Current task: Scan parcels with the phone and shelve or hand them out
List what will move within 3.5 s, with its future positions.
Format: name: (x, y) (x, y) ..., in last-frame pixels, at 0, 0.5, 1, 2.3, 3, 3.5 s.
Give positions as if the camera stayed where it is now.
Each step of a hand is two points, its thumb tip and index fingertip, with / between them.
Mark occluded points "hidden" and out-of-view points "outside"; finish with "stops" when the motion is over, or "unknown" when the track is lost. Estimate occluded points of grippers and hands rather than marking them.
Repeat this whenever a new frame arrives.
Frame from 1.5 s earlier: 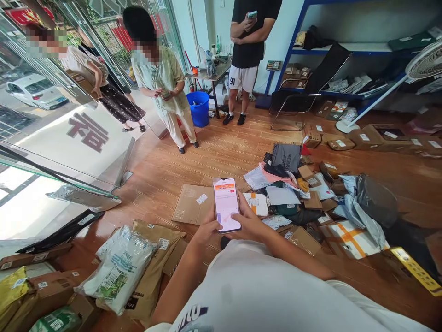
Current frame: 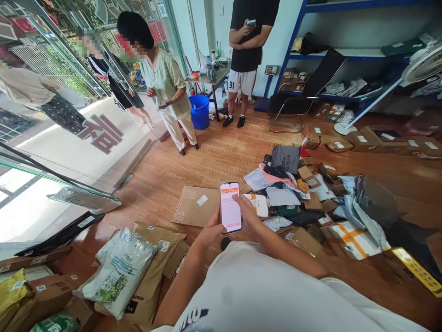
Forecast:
smartphone with lit screen: (231, 207) (229, 208) (224, 207) (222, 204) (228, 204) (227, 203)
right hand: (233, 196)/(230, 197) (231, 196)/(229, 199) (229, 204)/(228, 197) (226, 218)/(225, 191) (233, 191)/(228, 196) (232, 193)/(229, 195)

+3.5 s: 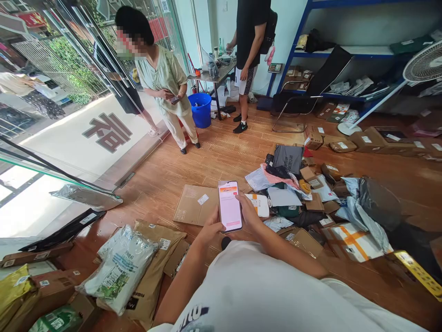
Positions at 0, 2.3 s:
smartphone with lit screen: (230, 206) (303, 245)
right hand: (235, 196)/(232, 197) (290, 229)/(289, 234)

